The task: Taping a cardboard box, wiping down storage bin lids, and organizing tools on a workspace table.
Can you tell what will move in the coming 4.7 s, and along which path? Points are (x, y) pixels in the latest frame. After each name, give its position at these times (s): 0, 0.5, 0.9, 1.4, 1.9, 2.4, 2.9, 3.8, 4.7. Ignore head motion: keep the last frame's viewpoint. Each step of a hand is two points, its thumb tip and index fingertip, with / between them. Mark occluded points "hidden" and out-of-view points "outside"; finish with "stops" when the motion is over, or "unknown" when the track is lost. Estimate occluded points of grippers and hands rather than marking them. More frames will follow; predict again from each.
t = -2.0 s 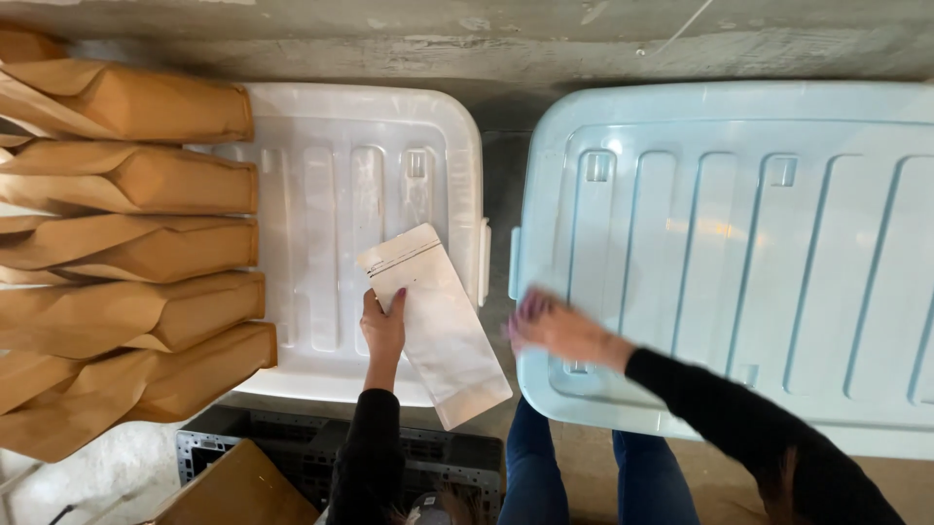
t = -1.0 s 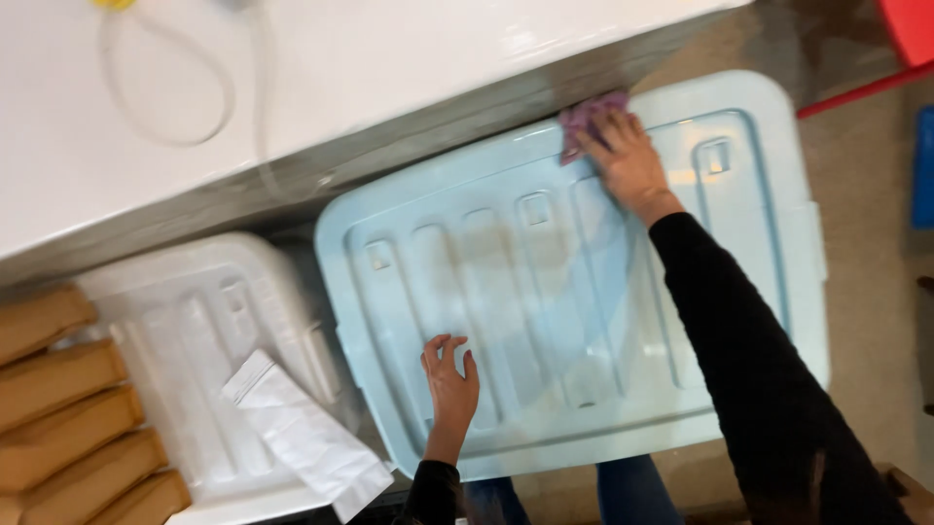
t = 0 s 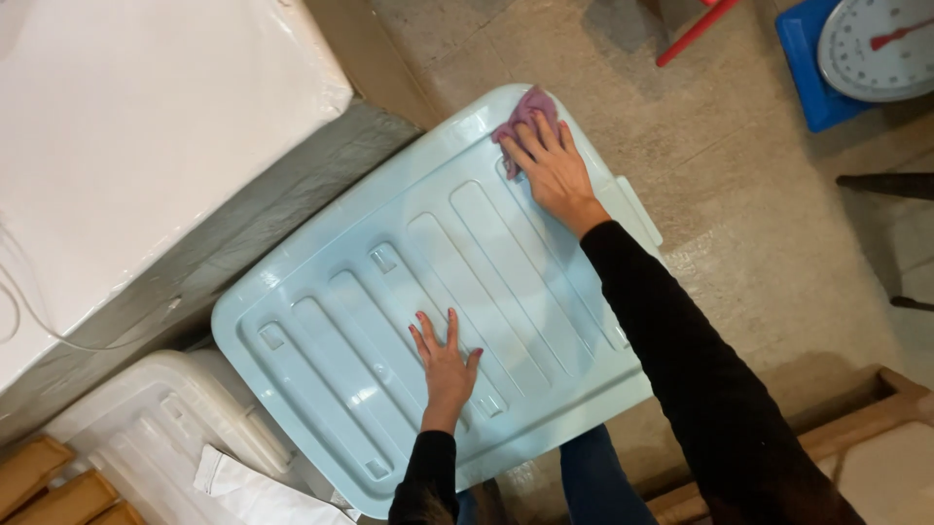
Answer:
purple cleaning cloth: (527, 120) (658, 298) (606, 194) (642, 365) (393, 472) (518, 435) (685, 417) (684, 327) (656, 208)
light blue storage bin lid: (435, 314) (435, 314) (435, 314) (435, 314) (435, 314) (435, 314) (439, 346) (439, 335) (435, 324)
left hand: (481, 354)/(451, 313) (477, 356)/(448, 315) (480, 355)/(450, 313) (457, 381)/(433, 349) outside (370, 507)/(369, 505) outside/(361, 521) (377, 508)/(378, 513) (372, 506)/(387, 482)
right hand: (532, 163)/(510, 137) (655, 303)/(664, 278) (603, 210)/(616, 178) (601, 407)/(613, 378) (403, 524)/(370, 519) (515, 490)/(485, 480) (665, 440)/(668, 438) (658, 355)/(687, 339) (624, 208)/(631, 208)

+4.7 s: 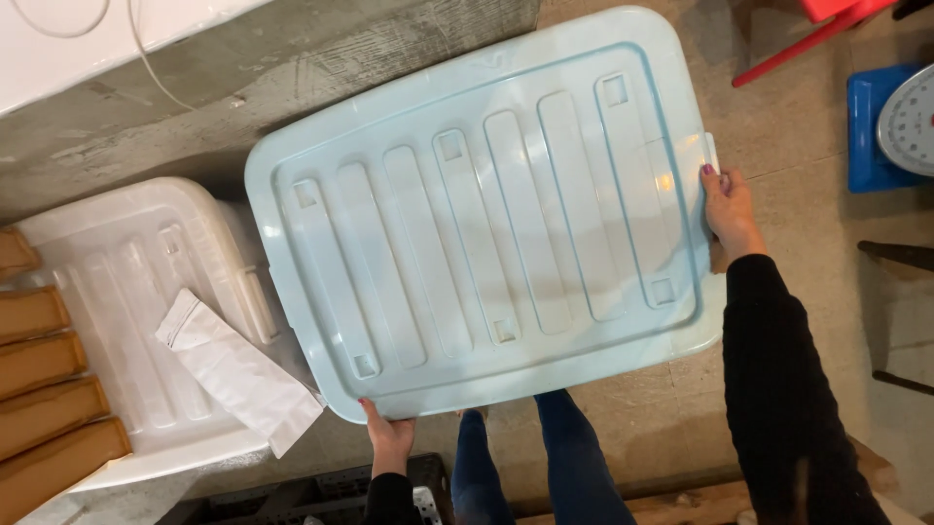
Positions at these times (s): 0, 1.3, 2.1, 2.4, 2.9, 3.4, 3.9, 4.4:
purple cleaning cloth: (724, 187) (621, 186) (666, 177) (664, 177) (665, 174) (693, 177) (696, 192) (696, 192)
left hand: (359, 397)/(375, 383) (618, 198)/(626, 182) (662, 235)/(665, 197) (659, 236)/(662, 199) (659, 234)/(664, 198) (695, 203)/(699, 153) (712, 171)/(731, 124) (730, 192)/(727, 165)
right hand: (705, 166)/(707, 173) (726, 144)/(688, 176) (670, 185)/(708, 176) (675, 185)/(715, 176) (676, 186)/(718, 178) (706, 186)/(704, 191) (689, 201)/(715, 187) (684, 225)/(719, 192)

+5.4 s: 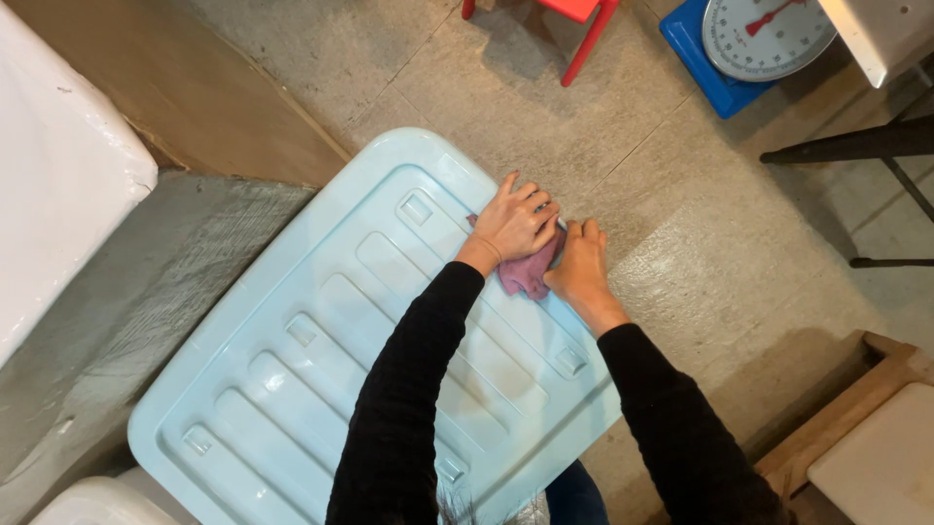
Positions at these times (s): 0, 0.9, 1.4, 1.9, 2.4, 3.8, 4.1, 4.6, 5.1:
purple cleaning cloth: (527, 268) (527, 268) (527, 268) (503, 318) (430, 364) outside outside (162, 521) (104, 485)
left hand: (559, 223)/(552, 216) (552, 222)/(547, 216) (560, 210)/(542, 216) (489, 326)/(497, 307) outside outside outside outside outside
right hand: (554, 276)/(569, 229) (554, 277)/(569, 232) (553, 280)/(562, 247) (535, 314)/(518, 268) (444, 375)/(425, 370) (255, 514)/(220, 522) (290, 521)/(264, 481) (211, 521)/(181, 518) (149, 466)/(127, 466)

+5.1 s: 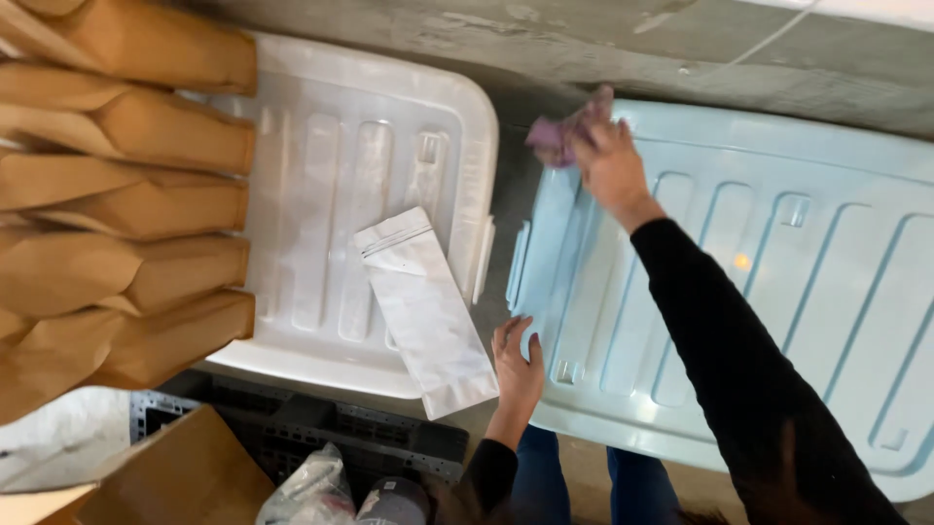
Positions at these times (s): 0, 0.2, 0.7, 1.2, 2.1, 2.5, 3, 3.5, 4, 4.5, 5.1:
purple cleaning cloth: (566, 134) (685, 117) (619, 330) (545, 332) (432, 186) (371, 164) (372, 169) (356, 218) (410, 144) (361, 235) (355, 171)
white flat zip pouch: (426, 312) (426, 312) (426, 312) (426, 312) (330, 382) (338, 374) (337, 375) (334, 382) (328, 400) (347, 398) (342, 390)
left hand: (533, 338)/(533, 320) (530, 339)/(534, 324) (575, 347)/(561, 324) (449, 386)/(400, 401) (305, 473)/(306, 449) (317, 463)/(318, 447) (317, 459)/(318, 445) (319, 453)/(322, 441) (313, 475)/(317, 451) (331, 470)/(328, 449) (325, 458)/(331, 443)
right hand: (577, 158)/(568, 137) (701, 140)/(690, 118) (644, 319)/(644, 320) (537, 318)/(549, 319) (439, 212)/(432, 201) (387, 179)/(379, 177) (391, 182)/(383, 181) (375, 240)/(364, 238) (435, 160)/(418, 135) (379, 243)/(368, 234) (377, 186)/(370, 183)

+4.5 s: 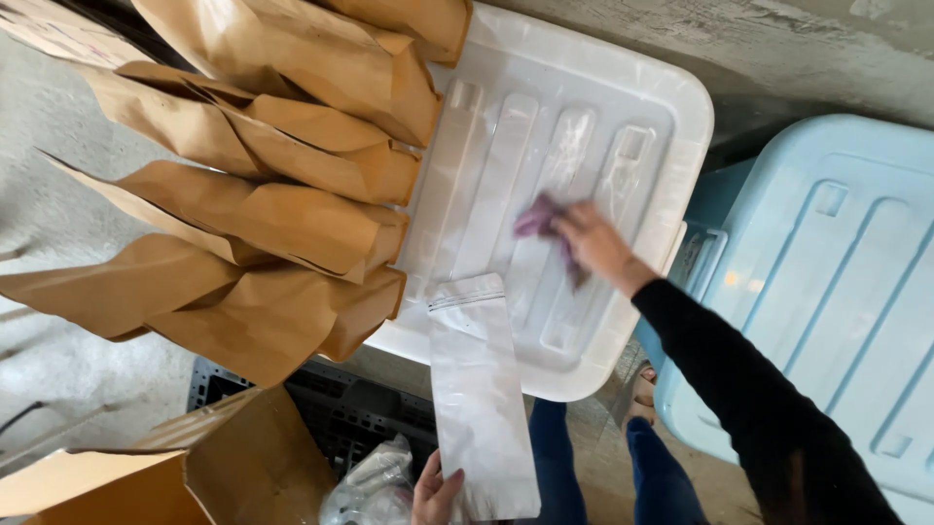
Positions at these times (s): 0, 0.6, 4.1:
purple cleaning cloth: (549, 227) (561, 160) (581, 85)
white flat zip pouch: (482, 397) (483, 388) (482, 344)
right hand: (556, 238)/(549, 228) (568, 177)/(562, 173) (584, 117)/(581, 105)

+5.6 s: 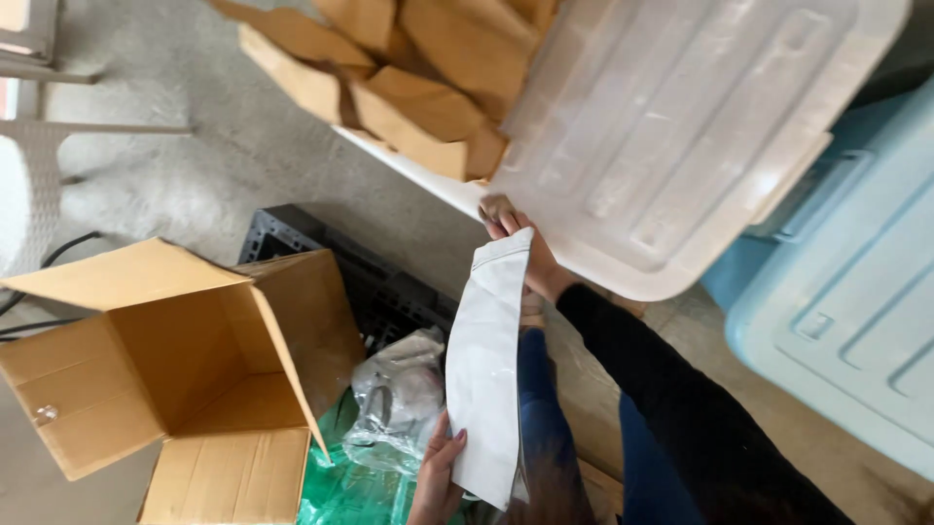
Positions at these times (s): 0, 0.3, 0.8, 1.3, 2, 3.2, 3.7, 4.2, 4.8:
purple cleaning cloth: (496, 210) (440, 184) (679, 301) (787, 474) outside outside outside outside outside
white flat zip pouch: (486, 367) (419, 352) (548, 381) (843, 428) outside outside hidden outside outside
left hand: (464, 432)/(460, 404) (409, 419)/(406, 393) (497, 414)/(504, 386) (771, 449)/(769, 408) outside outside unknown
right hand: (486, 246)/(478, 211) (470, 206)/(424, 181) (673, 316)/(668, 299) (781, 469)/(779, 464) outside outside outside unknown

